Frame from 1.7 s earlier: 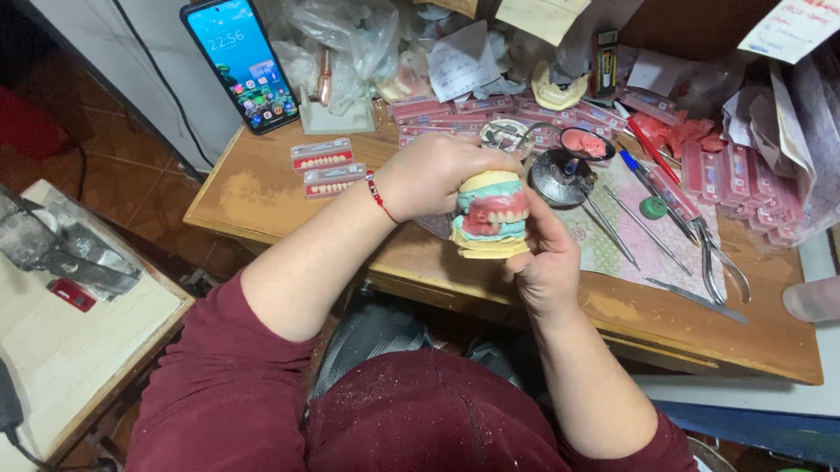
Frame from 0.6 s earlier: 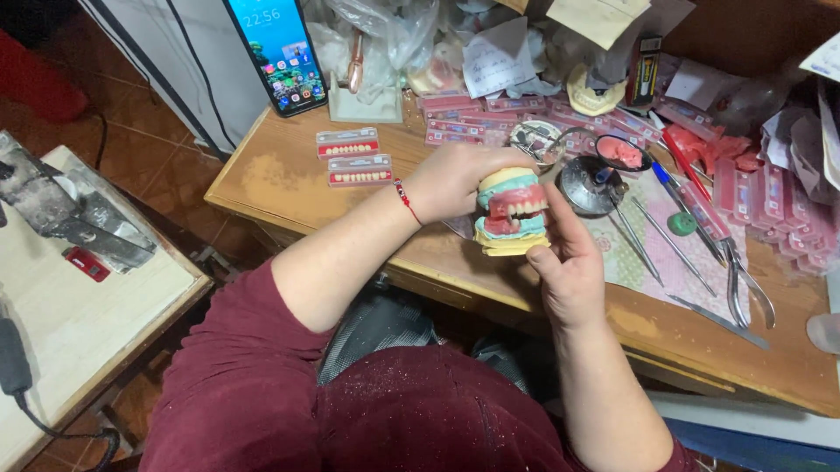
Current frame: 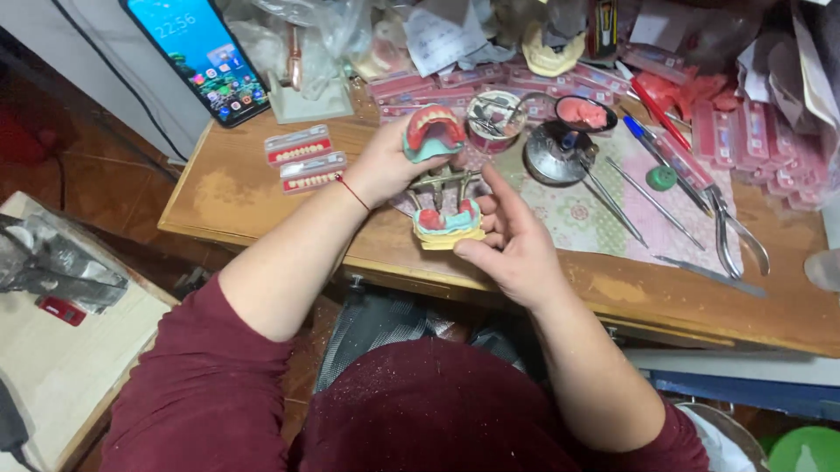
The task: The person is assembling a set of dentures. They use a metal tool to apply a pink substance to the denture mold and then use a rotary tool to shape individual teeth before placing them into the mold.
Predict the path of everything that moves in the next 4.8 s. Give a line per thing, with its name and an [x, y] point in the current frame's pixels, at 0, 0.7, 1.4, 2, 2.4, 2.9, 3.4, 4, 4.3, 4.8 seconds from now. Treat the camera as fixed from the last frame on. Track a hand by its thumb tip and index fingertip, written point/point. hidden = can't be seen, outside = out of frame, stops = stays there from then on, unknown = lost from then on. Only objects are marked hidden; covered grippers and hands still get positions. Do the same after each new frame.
left hand: [451, 158]/[457, 127] [454, 165]/[451, 123] [273, 188]/[264, 158] [278, 201]/[281, 183] [300, 192]/[298, 173] [302, 186]/[300, 182] [314, 194]/[307, 178] [304, 178]/[300, 176] [314, 177]/[308, 178] [308, 186]/[306, 184]
right hand: [462, 249]/[489, 168] [470, 247]/[490, 172] [445, 301]/[451, 278] [296, 263]/[321, 213] [296, 262]/[323, 212] [292, 260]/[319, 194] [293, 258]/[319, 200] [297, 256]/[320, 205] [288, 258]/[316, 214] [291, 259]/[315, 218]

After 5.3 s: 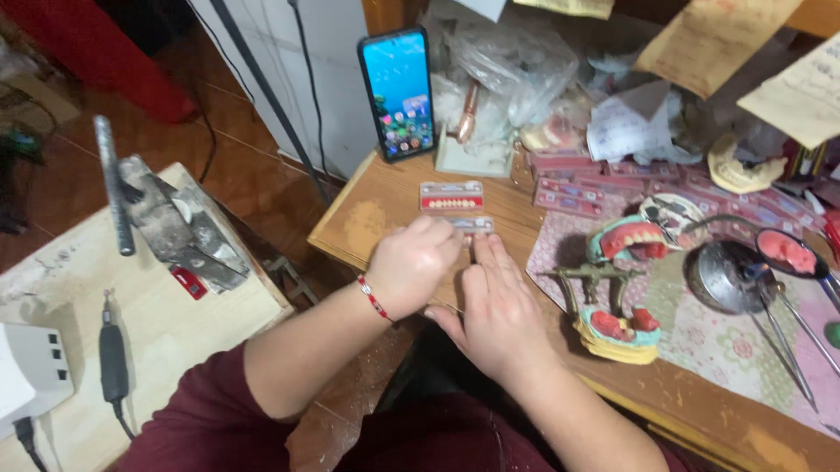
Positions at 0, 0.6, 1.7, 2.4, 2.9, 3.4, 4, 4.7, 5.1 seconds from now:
rotary tool handpiece: [113, 355] [113, 355] [113, 355] [113, 355] [113, 355] [113, 355] [113, 355] [159, 326] [211, 363]
left hand: [449, 260]/[458, 240] [457, 246]/[456, 237] [456, 235]/[455, 227] [461, 236]/[456, 230] [470, 235]/[465, 229] [466, 231]/[460, 226] [353, 351]/[344, 336] [217, 333]/[218, 333] [240, 402]/[243, 390]
right hand: [435, 310]/[473, 278] [434, 308]/[472, 277] [440, 307]/[475, 269] [438, 310]/[473, 280] [442, 311]/[479, 280] [442, 308]/[488, 269] [391, 316]/[389, 325] [293, 361]/[320, 350] [257, 321]/[250, 333]

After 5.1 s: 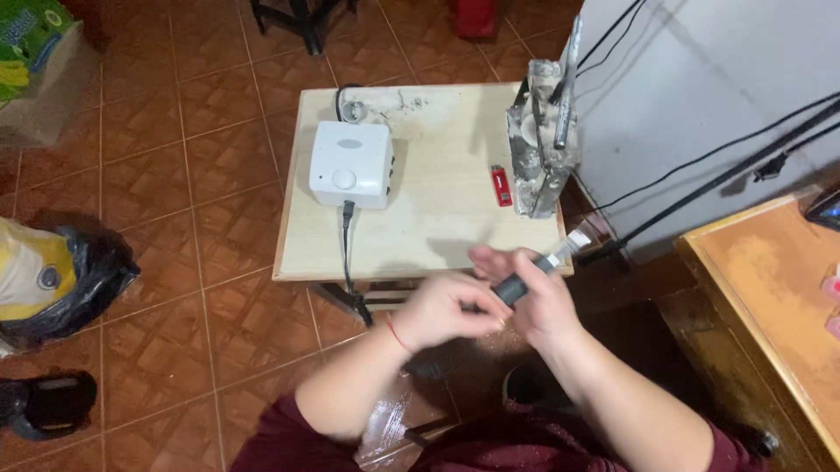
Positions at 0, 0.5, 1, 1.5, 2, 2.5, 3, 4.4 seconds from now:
rotary tool handpiece: [528, 275] [548, 275] [545, 293] [538, 313] [539, 313] [539, 309] stops
left hand: [489, 313]/[492, 304] [369, 198]/[371, 200] [425, 217]/[424, 210] [508, 302]/[509, 292] [515, 308]/[515, 298] [514, 304]/[513, 294] stops
right hand: [523, 251]/[501, 256] [546, 245]/[535, 244] [531, 276]/[520, 256] [498, 317]/[520, 315] [504, 312]/[511, 318] [506, 311]/[522, 311] stops

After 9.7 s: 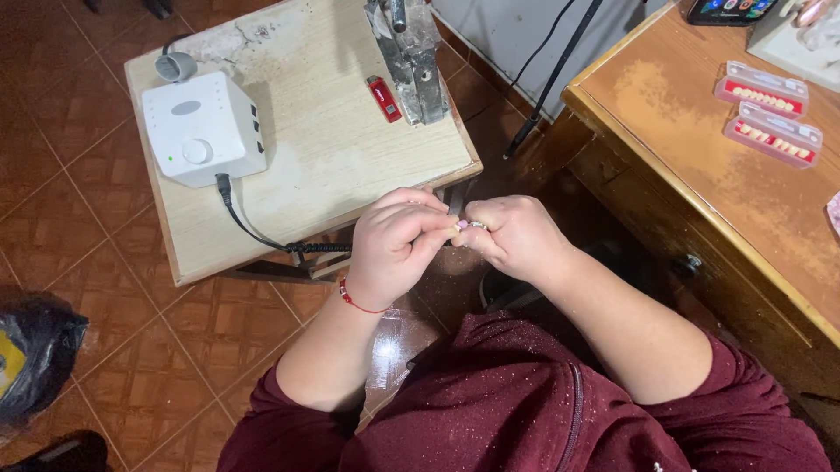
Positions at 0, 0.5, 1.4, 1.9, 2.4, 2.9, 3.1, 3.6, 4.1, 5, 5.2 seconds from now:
rotary tool handpiece: [479, 226] [477, 224] [478, 225] [479, 225] [507, 227] [504, 238] [504, 236] [493, 236] [493, 246] [495, 247] [518, 230]
single artificial tooth: [457, 228] [454, 227] [455, 226] [456, 224] [459, 216] [465, 216] [465, 216] [464, 235] [475, 246] [480, 250] [472, 238]
left hand: [451, 230]/[450, 223] [451, 227]/[447, 220] [452, 227]/[449, 219] [455, 224]/[449, 217] [458, 221]/[449, 211] [459, 223]/[458, 209] [461, 223]/[459, 209] [470, 238]/[461, 224] [476, 250]/[472, 237] [479, 254]/[475, 243] [474, 245]/[470, 231]
right hand: [454, 239]/[479, 233] [451, 237]/[481, 230] [451, 236]/[464, 236] [455, 233]/[472, 233] [465, 215]/[465, 226] [465, 211]/[465, 223] [467, 211]/[468, 220] [455, 260]/[480, 237] [459, 267]/[487, 244] [457, 256]/[483, 241] [479, 233]/[474, 230]

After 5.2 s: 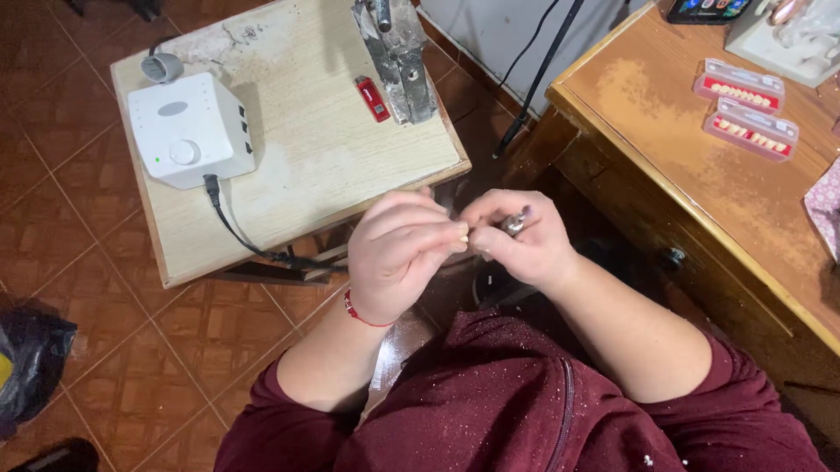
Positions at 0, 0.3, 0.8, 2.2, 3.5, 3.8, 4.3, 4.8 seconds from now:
rotary tool handpiece: [511, 229] [511, 225] [506, 225] [500, 233] [479, 242] stops
left hand: [466, 245]/[462, 230] [467, 245]/[460, 226] [462, 247]/[458, 229] [457, 250]/[446, 240] stops
right hand: [472, 233]/[467, 231] [473, 234]/[466, 227] [471, 239]/[469, 239] [468, 248]/[477, 247] [456, 265]/[478, 246] stops

